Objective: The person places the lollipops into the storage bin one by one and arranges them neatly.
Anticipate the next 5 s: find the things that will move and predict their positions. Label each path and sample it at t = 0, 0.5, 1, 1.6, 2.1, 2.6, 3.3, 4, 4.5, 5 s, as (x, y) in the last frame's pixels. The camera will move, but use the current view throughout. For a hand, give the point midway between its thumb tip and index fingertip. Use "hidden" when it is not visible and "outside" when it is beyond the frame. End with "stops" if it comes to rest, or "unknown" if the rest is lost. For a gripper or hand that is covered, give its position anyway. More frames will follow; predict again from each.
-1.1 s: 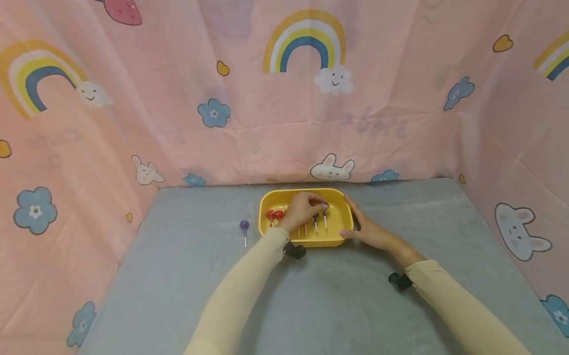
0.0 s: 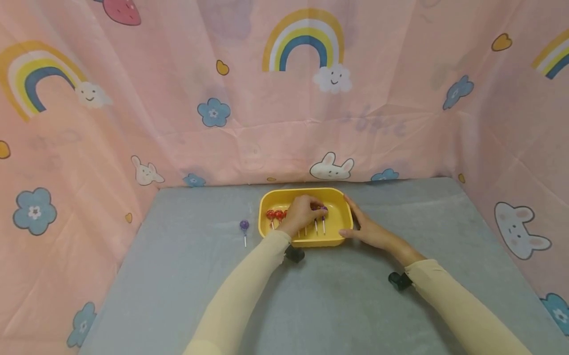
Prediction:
left hand: (333, 210) (333, 211) (333, 210) (334, 208) (323, 196) (289, 187) (255, 205) (255, 221) (257, 223) (255, 217)

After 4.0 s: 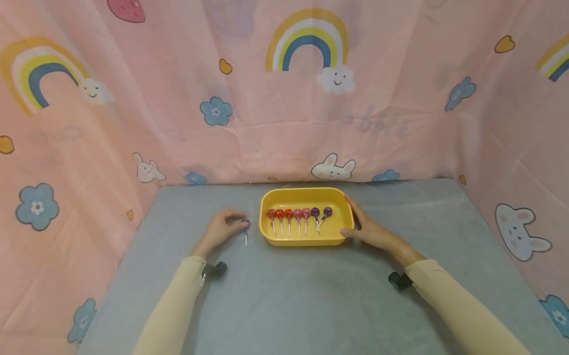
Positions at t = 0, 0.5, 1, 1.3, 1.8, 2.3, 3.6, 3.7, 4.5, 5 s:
purple lollipop: (245, 228) (245, 227) (245, 221) (249, 204) (285, 190) (317, 193) (337, 211) (336, 213) (336, 228) (336, 228)
left hand: (256, 220) (258, 222) (256, 216) (259, 198) (295, 185) (327, 189) (348, 206) (347, 206) (342, 208) (338, 209)

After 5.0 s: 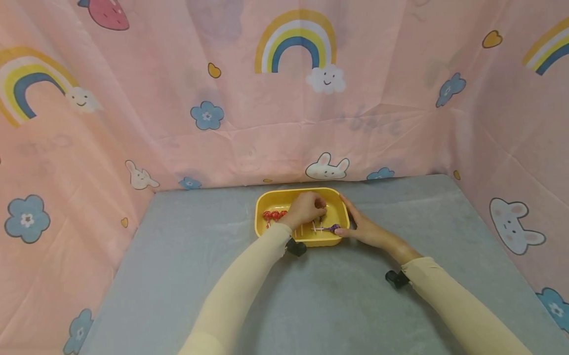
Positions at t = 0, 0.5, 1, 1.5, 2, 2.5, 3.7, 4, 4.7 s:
purple lollipop: (333, 229) (333, 229) (334, 226) (332, 218) stops
left hand: (333, 209) (343, 216) (343, 227) (341, 219) (341, 211) (340, 213) (339, 211) (339, 209) (322, 209)

